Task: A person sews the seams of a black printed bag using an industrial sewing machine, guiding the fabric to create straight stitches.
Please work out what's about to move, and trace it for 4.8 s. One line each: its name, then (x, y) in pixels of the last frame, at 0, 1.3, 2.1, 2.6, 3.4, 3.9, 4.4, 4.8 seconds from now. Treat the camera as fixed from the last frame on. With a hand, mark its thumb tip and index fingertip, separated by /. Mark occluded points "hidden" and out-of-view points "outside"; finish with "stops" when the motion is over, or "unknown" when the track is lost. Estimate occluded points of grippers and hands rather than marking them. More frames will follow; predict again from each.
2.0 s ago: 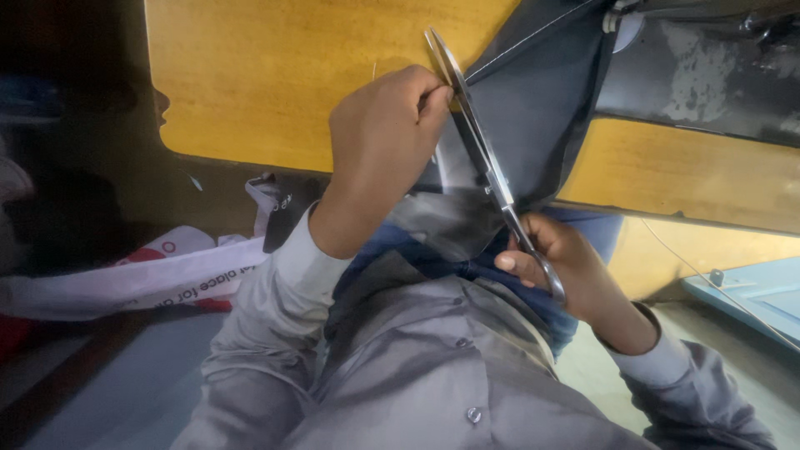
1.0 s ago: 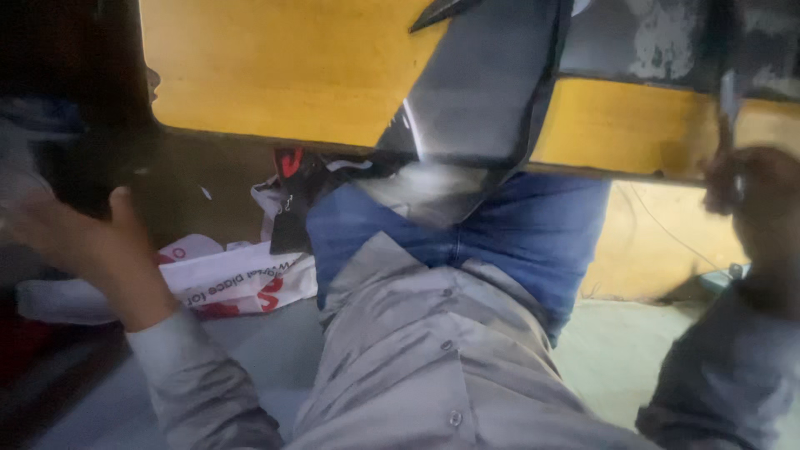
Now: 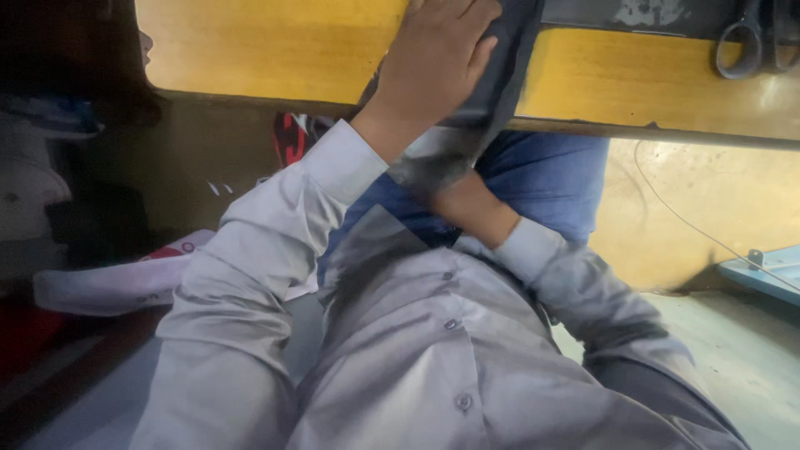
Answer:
black printed bag: (475, 106) (451, 160) (450, 162) (460, 166) (453, 160) (446, 158) (443, 152) (446, 140)
left hand: (489, 41)/(494, 20) (535, 248)/(523, 242) (542, 247)/(522, 247) (533, 65)/(533, 60) (517, 56)/(542, 10) (510, 116)/(542, 72) (499, 115)/(533, 92) (502, 98)/(537, 73)
right hand: (395, 198)/(396, 185) (565, 200)/(572, 192) (544, 153)/(547, 141) (544, 156)/(552, 135) (519, 157)/(531, 120) (513, 165)/(529, 121) (514, 163)/(529, 117) (520, 149)/(533, 100)

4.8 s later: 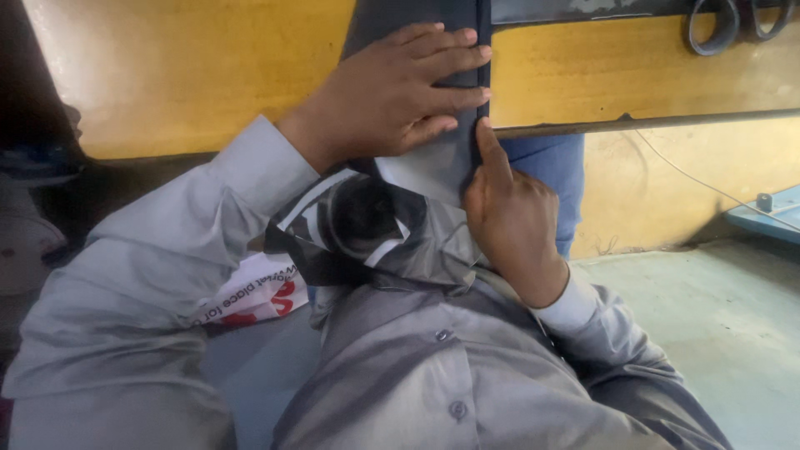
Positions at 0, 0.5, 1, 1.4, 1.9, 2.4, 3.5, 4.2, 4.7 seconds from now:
black printed bag: (406, 169) (403, 144) (396, 119) (394, 98) (385, 80) (374, 82) (386, 167) (403, 235) (390, 215)
left hand: (452, 127)/(484, 98) (455, 93)/(485, 59) (454, 52)/(480, 12) (447, 27)/outside outside unknown
right hand: (481, 173)/(486, 123) (484, 141)/(487, 87) (484, 103)/(486, 47) (482, 72)/(484, 16) (487, 43)/outside (482, 77)/(500, 19) (366, 260)/(345, 249) (501, 355)/(541, 367) (513, 305)/(524, 294)

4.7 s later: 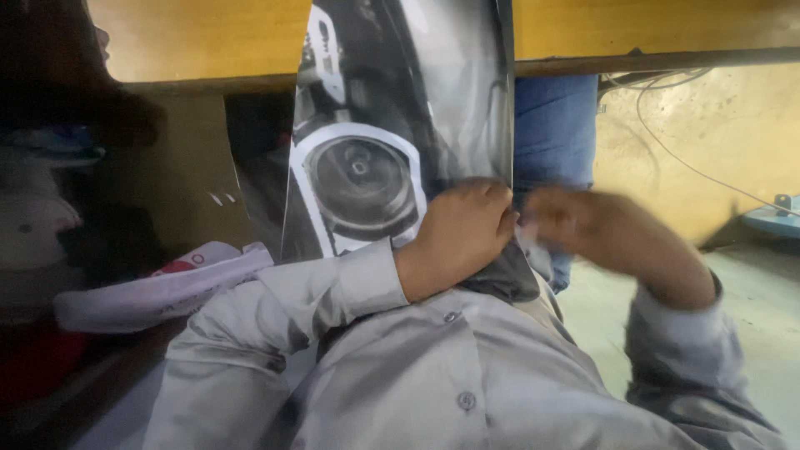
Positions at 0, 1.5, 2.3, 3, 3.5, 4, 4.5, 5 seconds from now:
black printed bag: (400, 144) (410, 135) (398, 118) (400, 113) (394, 105) (396, 94) (392, 72) (389, 40)
left hand: (514, 218)/(496, 215) (477, 16)/outside (479, 34)/outside (474, 53)/(500, 12) (461, 62)/(492, 24) (458, 54)/(494, 12) (466, 16)/outside outside
right hand: (523, 229)/(535, 226) (507, 99)/(518, 77) (498, 107)/(499, 65) (492, 113)/(498, 66) (486, 118)/(491, 70) (487, 110)/(494, 56) (489, 76)/(497, 17) (493, 34)/outside

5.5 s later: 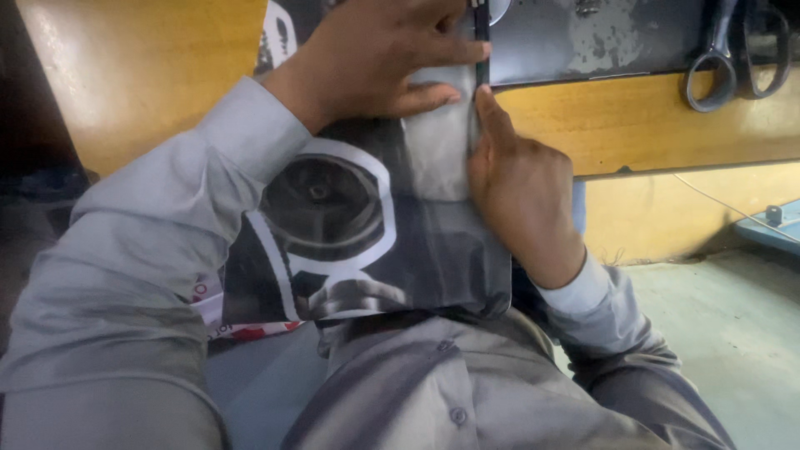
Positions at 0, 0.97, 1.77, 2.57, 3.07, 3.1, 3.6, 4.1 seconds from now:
black printed bag: (375, 169) (373, 166) (359, 273) (375, 259) (378, 273) (378, 272) (379, 270) (393, 283)
right hand: (484, 143)/(487, 91) (477, 170)/(493, 114) (377, 399)/(370, 361) (489, 404)/(515, 403) (517, 327)/(522, 298) (514, 308)/(521, 280) (490, 248)/(508, 224) (494, 254)/(502, 223)

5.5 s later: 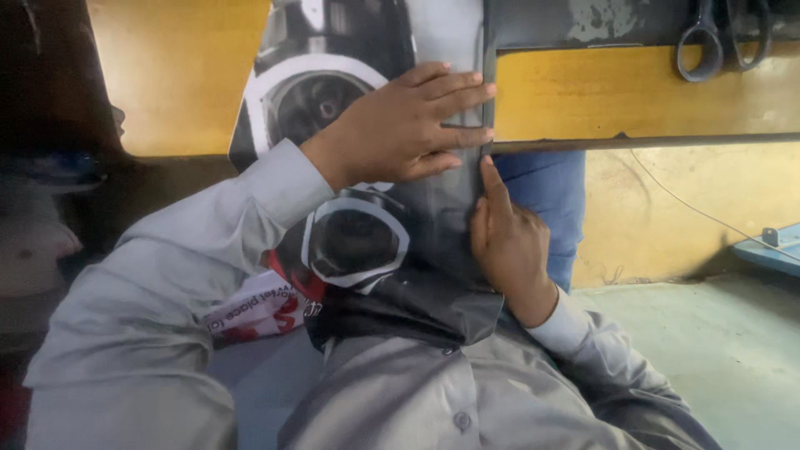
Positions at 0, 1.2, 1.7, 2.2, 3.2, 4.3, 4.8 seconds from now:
black printed bag: (381, 194) (377, 147) (379, 124) (381, 102) (372, 113) (360, 237) (391, 249)
left hand: (459, 162)/(490, 135) (457, 116)/(490, 74) (458, 79)/(490, 27) (466, 33)/outside unknown
right hand: (483, 203)/(489, 162) (489, 155)/(492, 110) (492, 116)/(494, 70) (498, 71)/(495, 28) (488, 97)/(498, 53) (422, 399)/(438, 386) (489, 409)/(517, 411)

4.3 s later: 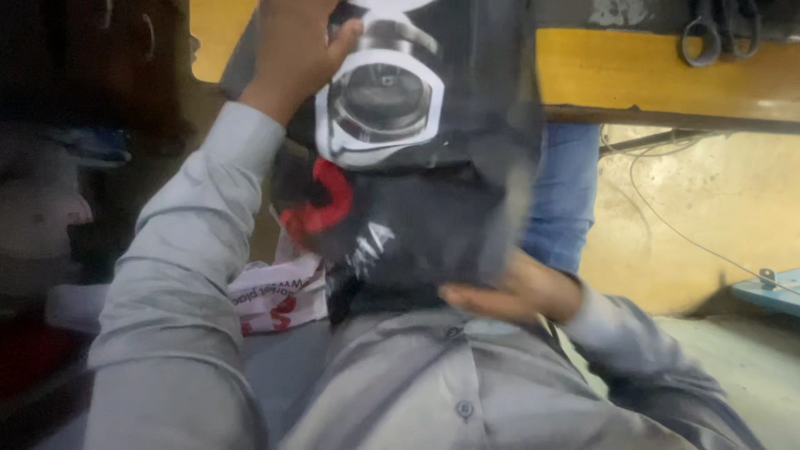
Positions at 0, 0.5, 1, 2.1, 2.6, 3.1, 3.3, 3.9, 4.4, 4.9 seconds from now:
black printed bag: (406, 150) (429, 173) (403, 151) (413, 164) (428, 140) (419, 137) (418, 136) (420, 124) (421, 110) (423, 89)
left hand: (359, 26)/(343, 6) (438, 56)/(412, 59) (518, 220)/(503, 223) (528, 121)/(508, 130) (510, 77)/(530, 45) (513, 67)/(540, 14) (503, 94)/(537, 45) (493, 97)/(529, 67) (491, 91)/(531, 51) (498, 62)/(537, 14)
right hand: (454, 299)/(467, 298) (515, 329)/(541, 336) (545, 260)/(548, 254) (527, 118)/(536, 109) (530, 123)/(544, 95) (519, 135)/(526, 98) (516, 139)/(525, 102) (509, 140)/(519, 100) (515, 124)/(524, 83) (521, 90)/(529, 52)

